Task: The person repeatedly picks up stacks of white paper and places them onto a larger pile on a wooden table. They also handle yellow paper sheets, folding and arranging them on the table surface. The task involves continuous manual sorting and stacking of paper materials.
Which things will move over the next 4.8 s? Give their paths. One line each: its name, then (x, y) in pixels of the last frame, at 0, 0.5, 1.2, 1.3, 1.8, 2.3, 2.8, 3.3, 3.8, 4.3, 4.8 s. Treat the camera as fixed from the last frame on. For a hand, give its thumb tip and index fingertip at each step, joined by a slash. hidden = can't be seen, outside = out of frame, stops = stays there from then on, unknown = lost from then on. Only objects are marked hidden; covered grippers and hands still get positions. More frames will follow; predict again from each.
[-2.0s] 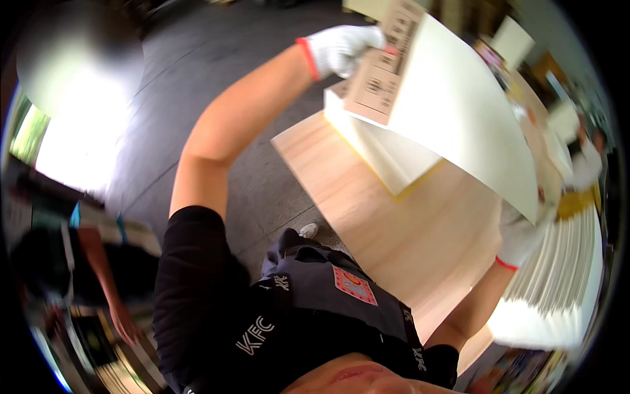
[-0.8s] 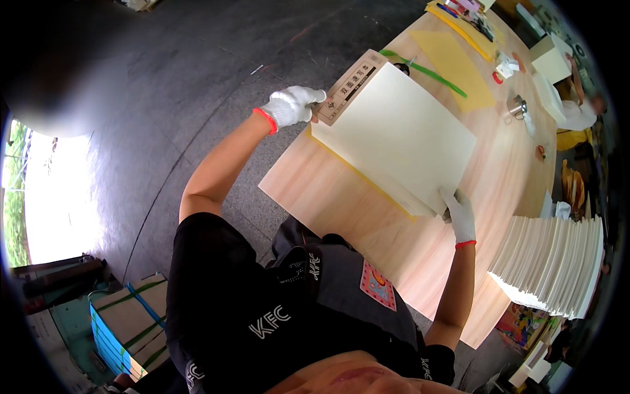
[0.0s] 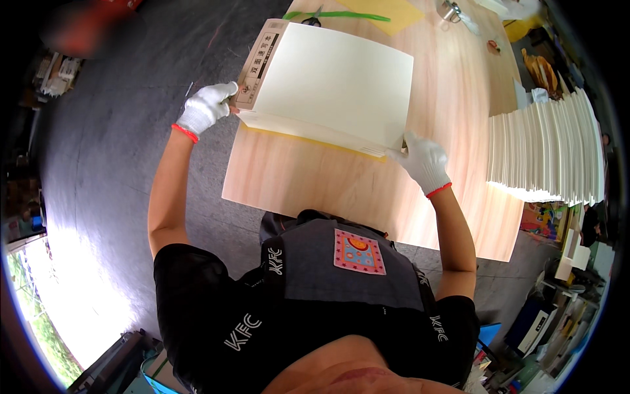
bundle of white sketch pads with brown binding: (330, 84) (338, 85) (342, 89) (342, 88) (334, 84) stops
bundle of white sketch pads with brown binding: hidden hidden hidden hidden hidden hidden hidden hidden (595, 153) (595, 153) (580, 135)
left hand: (232, 106)/(237, 91) (353, 54)/(350, 33) (391, 57)/(379, 48) (392, 57)/(381, 47) (247, 48)/(241, 46) (254, 66)/(254, 58) (254, 66)/(256, 60) (248, 62)/(247, 57) (229, 58)/(235, 35) (507, 74)/(500, 47) (585, 114)/(577, 107)
right hand: (389, 151)/(406, 146) (391, 149)/(407, 147) (389, 154)/(405, 149) (392, 154)/(406, 149) (412, 79)/(417, 84) (403, 75)/(401, 75) (399, 80)/(401, 80) (396, 78)/(409, 86) (409, 74)/(424, 73) unknown

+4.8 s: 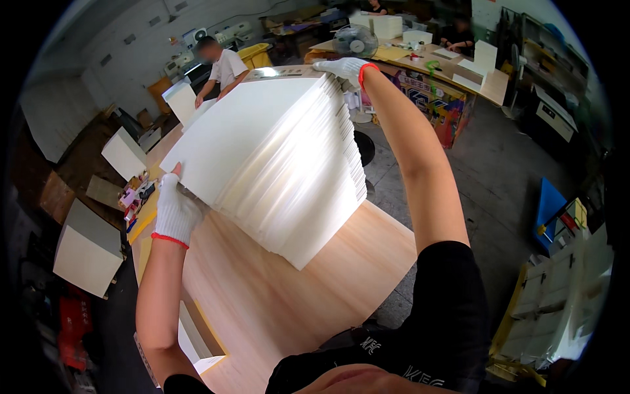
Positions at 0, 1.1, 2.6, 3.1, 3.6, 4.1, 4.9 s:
bundle of white sketch pads with brown binding: (248, 128) (250, 149) (314, 334) (313, 329) (308, 309) (316, 320) hidden
left hand: (181, 164)/(189, 162) (172, 169)/(184, 170) (261, 367)/(250, 355) unknown
right hand: (310, 65)/(329, 68) (327, 80)/(331, 104) (364, 291)/(348, 271) (343, 250)/(326, 260) (346, 240)/(319, 259) (360, 250)/(337, 257) (385, 263)/(372, 270)

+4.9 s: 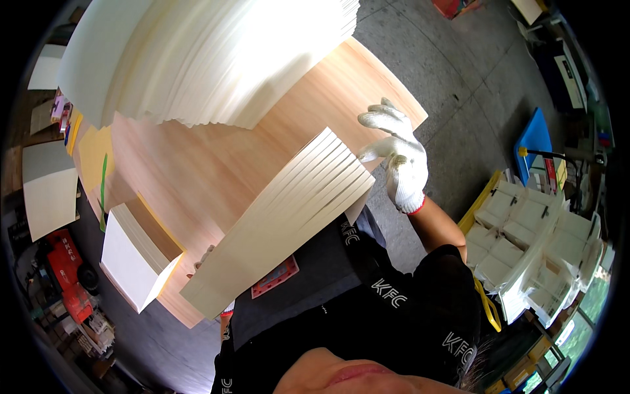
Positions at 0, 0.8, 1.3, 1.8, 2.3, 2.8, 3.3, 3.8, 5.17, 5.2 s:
bundle of white sketch pads with brown binding: hidden hidden (284, 220) (305, 191) (172, 253) (116, 284) (127, 274) (121, 274) (131, 257) (131, 256)
right hand: (398, 160)/(366, 153) (382, 137)/(353, 122) (338, 162)/(322, 130) (374, 147)/(359, 122) (253, 210)/(244, 178) (98, 236)/(107, 211) (113, 230)/(125, 212) (116, 234)/(125, 218) (117, 222)/(134, 202) (118, 221)/(136, 203)

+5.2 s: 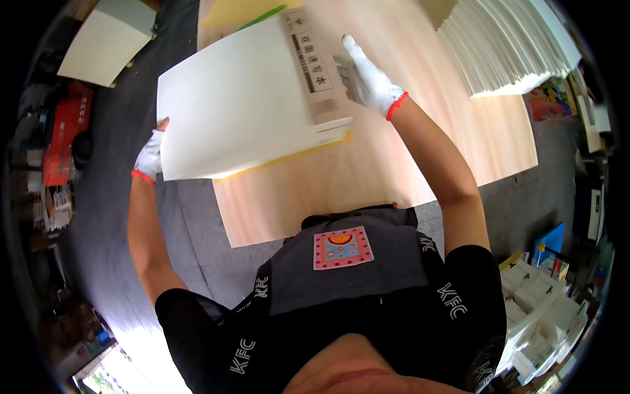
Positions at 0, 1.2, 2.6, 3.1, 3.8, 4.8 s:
bundle of white sketch pads with brown binding: hidden (539, 12) (529, 13) (527, 13) (536, 29) (510, 119)
left hand: (168, 119)/(184, 122) (168, 123)/(187, 124) outside outside outside (487, 125)/(455, 103)
right hand: (345, 40)/(337, 55) (308, 64)/(305, 61) unknown

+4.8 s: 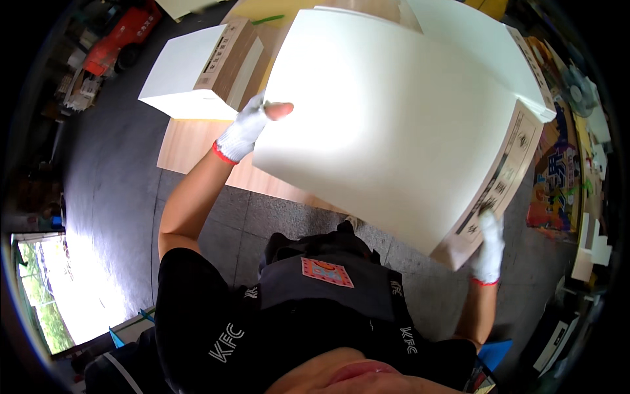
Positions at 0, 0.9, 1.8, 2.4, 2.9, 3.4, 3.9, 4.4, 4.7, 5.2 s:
bundle of white sketch pads with brown binding: (389, 133) (298, 187) (283, 158) (315, 172) (332, 183) (301, 184) (271, 179) (282, 191) (288, 190) (289, 191)
single white sketch pad with brown binding: hidden hidden hidden hidden hidden hidden (307, 162) (322, 171) (322, 58) (480, 26)
left hand: (294, 106)/(299, 94) (222, 229)/(248, 217) (217, 193)/(200, 143) (229, 172)/(225, 142) (186, 136)/(213, 122) (189, 128)/(224, 114) (201, 122)/(222, 126) (191, 127)/(216, 117) (210, 137)/(231, 131) (215, 139)/(236, 137)
right hand: (489, 213)/(484, 197) (254, 256)/(249, 254) (360, 141)/(353, 132) (386, 177)/(394, 147) (427, 161)/(401, 138) (411, 164)/(377, 149) (279, 88)/(280, 80) (230, 114)/(218, 107) outside (578, 87)/(572, 84)

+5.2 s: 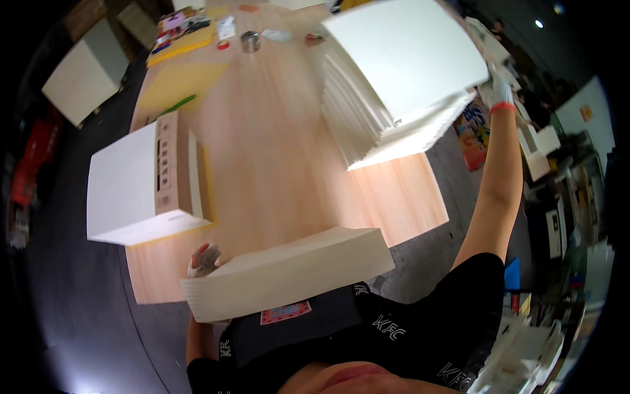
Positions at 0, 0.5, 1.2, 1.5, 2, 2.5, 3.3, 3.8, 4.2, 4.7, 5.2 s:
bundle of white sketch pads with brown binding: (290, 274) (281, 279) (281, 278) (283, 277) (283, 276) (282, 275) (289, 272) (288, 264) (186, 237) (119, 170) (117, 184)
single white sketch pad with brown binding: (408, 54) (406, 67) stops
left hand: (189, 257)/(205, 245) (175, 292)/(175, 272) (209, 331)/(205, 315) (205, 330)/(204, 312) (207, 327)/(204, 306) (197, 325)/(198, 296) (229, 282)/(214, 261) (225, 282)/(217, 266) (136, 289)/(126, 258) (80, 152)/(90, 152) (85, 170)/(95, 170)
right hand: (490, 60)/(483, 58) (492, 131)/(484, 134) (379, 182)/(377, 192) (377, 184)/(375, 192) (374, 186)/(373, 194) (372, 188)/(371, 197) (358, 238)/(356, 218) (350, 238)/(341, 221) (308, 196)/(298, 181) (180, 102)/(179, 111) (178, 126)/(184, 126)

